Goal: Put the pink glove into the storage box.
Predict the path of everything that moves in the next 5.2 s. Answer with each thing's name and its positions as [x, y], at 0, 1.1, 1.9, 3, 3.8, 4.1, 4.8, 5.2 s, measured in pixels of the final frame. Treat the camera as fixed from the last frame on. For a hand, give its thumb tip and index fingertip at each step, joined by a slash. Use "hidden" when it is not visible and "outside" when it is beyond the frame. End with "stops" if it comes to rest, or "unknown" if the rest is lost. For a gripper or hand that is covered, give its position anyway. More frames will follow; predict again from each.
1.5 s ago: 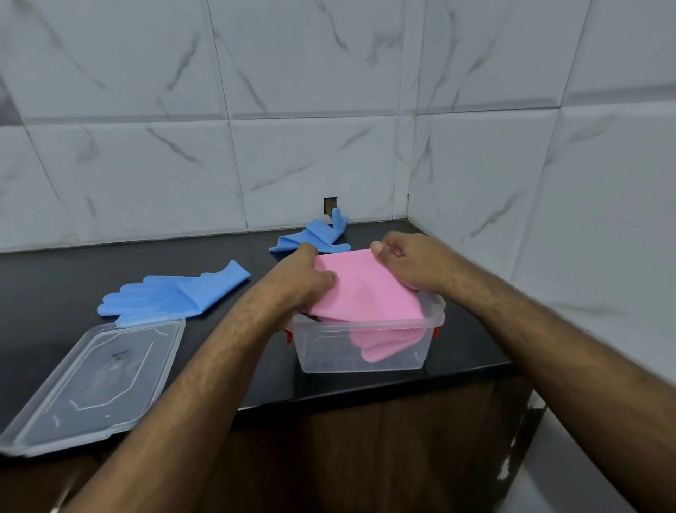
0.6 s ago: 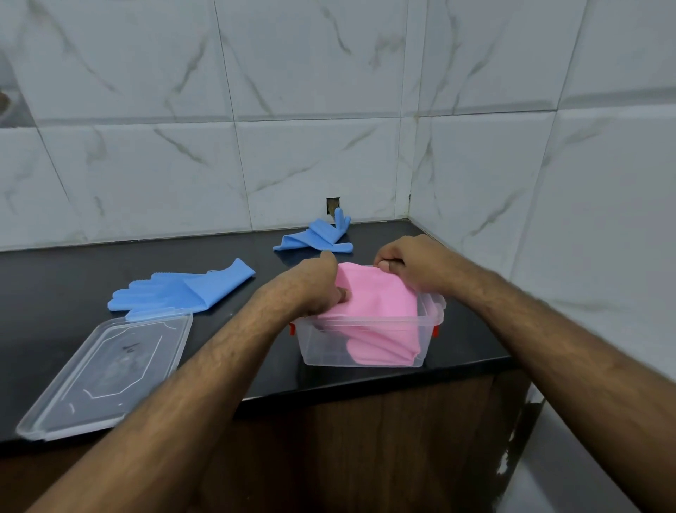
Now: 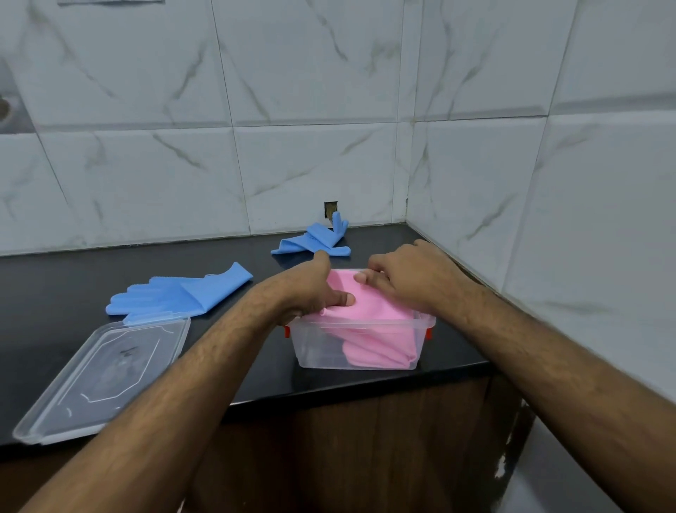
pink rubber glove: [372, 320] [367, 330] [363, 328] [354, 327] [347, 323] [348, 323] [351, 324] [350, 333]
left hand: [354, 297]/[328, 260] [345, 294]/[348, 293] [326, 319]/[346, 294] [313, 295]/[348, 276] [315, 298]/[328, 284] [318, 293]/[327, 285] [312, 307]/[323, 291] [351, 279]/[332, 275]
right hand: [358, 269]/[381, 278] [361, 277]/[355, 275] [366, 316]/[352, 286] [411, 311]/[363, 286] [375, 322]/[362, 289] [382, 313]/[361, 287] [383, 320]/[369, 284] [361, 283]/[369, 263]

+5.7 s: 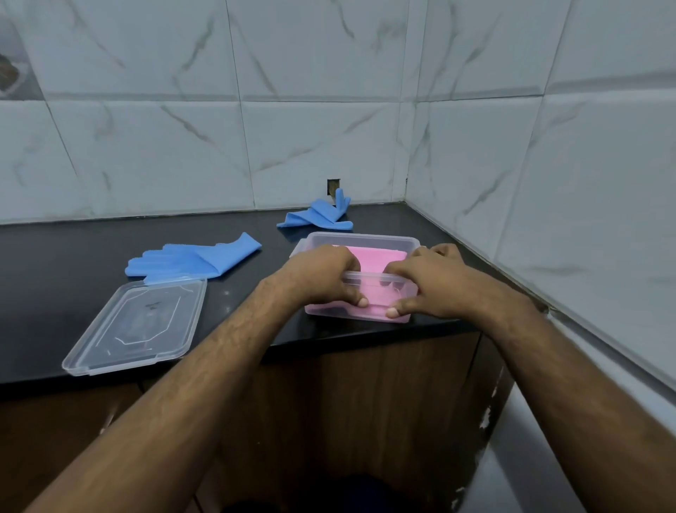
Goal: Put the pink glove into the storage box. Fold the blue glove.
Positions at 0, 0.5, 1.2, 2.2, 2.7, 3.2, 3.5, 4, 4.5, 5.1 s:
pink rubber glove: [372, 281] [368, 282] [362, 280] [379, 269] stops
blue rubber glove: [194, 259] [194, 259] [194, 259] [194, 259] [194, 259] [179, 255] [189, 251] [229, 243] [248, 281] [233, 285]
clear plastic storage box: [364, 278] [361, 278] [362, 277] [377, 267] [396, 272] stops
left hand: [368, 301]/[352, 283] [351, 308]/[340, 283] [345, 293]/[334, 266] [339, 283]/[316, 236] [257, 278]/[248, 285] [231, 262]/[196, 237] [239, 247]/[237, 222] [215, 254]/[213, 246] [208, 259]/[216, 252] [242, 240]/[231, 256]
right hand: [381, 307]/[382, 277] [380, 306]/[408, 286] [382, 289]/[387, 274] [383, 282]/[389, 254] [274, 300]/[274, 300] [265, 263]/[265, 255] [264, 258]/[276, 212] [266, 254]/[257, 248] [280, 316]/[269, 303] [212, 329]/[247, 342]

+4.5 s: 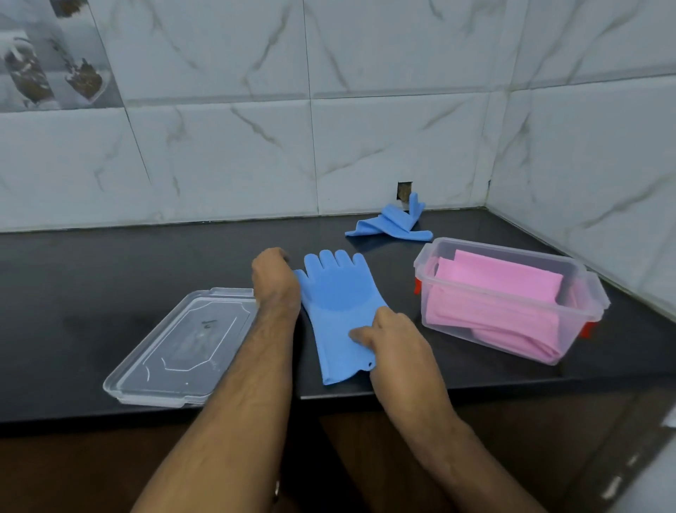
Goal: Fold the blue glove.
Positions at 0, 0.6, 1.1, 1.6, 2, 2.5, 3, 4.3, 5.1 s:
blue rubber glove: [340, 311] [335, 324] [339, 332] [331, 320] [339, 315] [336, 300] stops
blue rubber glove: [393, 222] [393, 222] [393, 222] [393, 222] [354, 202] [316, 204] [309, 225] [314, 243] [345, 307]
left hand: [280, 273]/[289, 266] [317, 253]/[306, 272] [313, 238]/[305, 257] [319, 249]/[316, 256] [329, 243]/[322, 250] [273, 218]/[326, 226] [279, 204]/[307, 198] [277, 193]/[311, 218] [319, 255]/[323, 236]
right hand: [368, 350]/[354, 332] [310, 379]/[338, 385] [340, 238]/[350, 241] [338, 243]/[353, 229] [355, 188]/[353, 190] [336, 148]/[330, 180] [341, 150]/[315, 180] [328, 216]/[327, 210] [359, 267]/[369, 219]

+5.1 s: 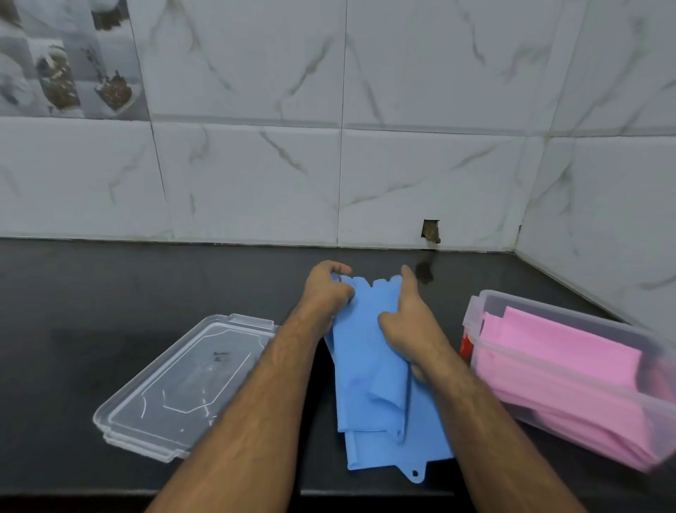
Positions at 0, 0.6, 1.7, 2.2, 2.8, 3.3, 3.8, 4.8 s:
blue rubber glove: [417, 421] [417, 421] [417, 421] [417, 421] [391, 436] outside hidden hidden
blue rubber glove: [368, 358] [375, 368] [369, 376] [368, 377] [362, 374] [366, 394] [375, 408] [375, 414]
left hand: [344, 296]/[350, 275] [350, 294]/[333, 279] [357, 291]/[343, 276] [331, 296]/[337, 298] [340, 292]/[327, 312] [350, 352]/[324, 345] [346, 417]/[320, 386] [323, 453]/[323, 427]
right hand: [391, 315]/[404, 261] [389, 319]/[388, 295] [384, 318]/[400, 318] [386, 333]/[397, 319] [379, 334]/[388, 312] [387, 349]/[400, 327] [419, 394]/[428, 368] [431, 444]/[403, 425]

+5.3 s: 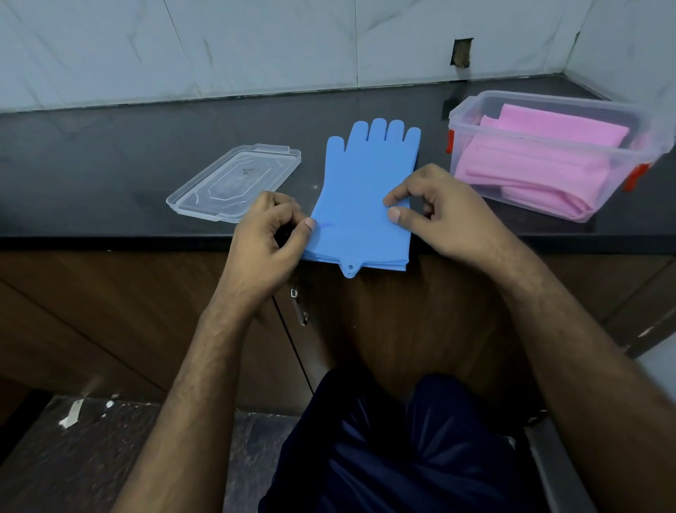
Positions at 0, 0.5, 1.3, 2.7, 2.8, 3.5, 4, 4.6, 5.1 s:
blue rubber glove: [362, 199] [364, 196] [367, 195] [387, 251] [392, 255] [372, 198] [361, 190] stops
blue rubber glove: [362, 195] [364, 192] [367, 192] [390, 251] [394, 254] [382, 186] [362, 186] stops
left hand: [306, 221]/[308, 230] [310, 260]/[313, 230] [314, 241]/[325, 232] [326, 236]/[345, 224] [325, 240]/[349, 220] [328, 182]/[307, 221] [326, 175]/[316, 193] [319, 180]/[297, 212] [323, 190]/[307, 187]
right hand: [392, 210]/[387, 203] [428, 237]/[400, 210] [434, 240]/[408, 224] [419, 246]/[420, 239] [411, 235]/[409, 238] [416, 182]/[421, 192] [398, 156]/[425, 181] [409, 181]/[423, 171] [419, 206]/[405, 197]

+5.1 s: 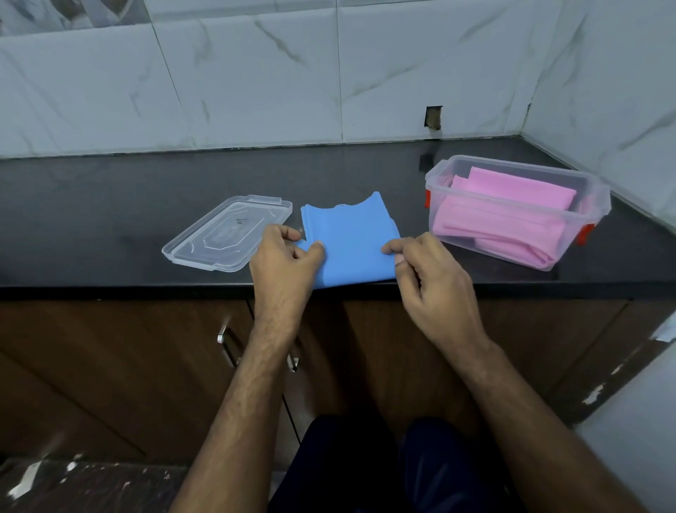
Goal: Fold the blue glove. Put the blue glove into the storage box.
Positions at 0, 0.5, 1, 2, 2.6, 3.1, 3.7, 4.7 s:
blue rubber glove: [350, 244] [349, 232] [340, 235] [417, 195] [527, 112] [516, 168] [509, 183] [506, 196]
blue rubber glove: [350, 240] [349, 228] [339, 231] [421, 177] [531, 97] [518, 159] [510, 178] [506, 191]
left hand: [314, 241]/[300, 239] [306, 234]/[307, 244] [307, 249]/[312, 253] [325, 143]/[420, 164] [421, 34]/[520, 64] [493, 111]/[495, 134] [480, 128]/[483, 147] [489, 147]/[487, 159]
right hand: [403, 258]/[390, 249] [338, 282]/[328, 248] [345, 253]/[349, 246] [494, 194]/[465, 170] [604, 93]/[602, 79] [568, 146]/[577, 123] [574, 118]/[559, 135] [568, 142]/[552, 156]

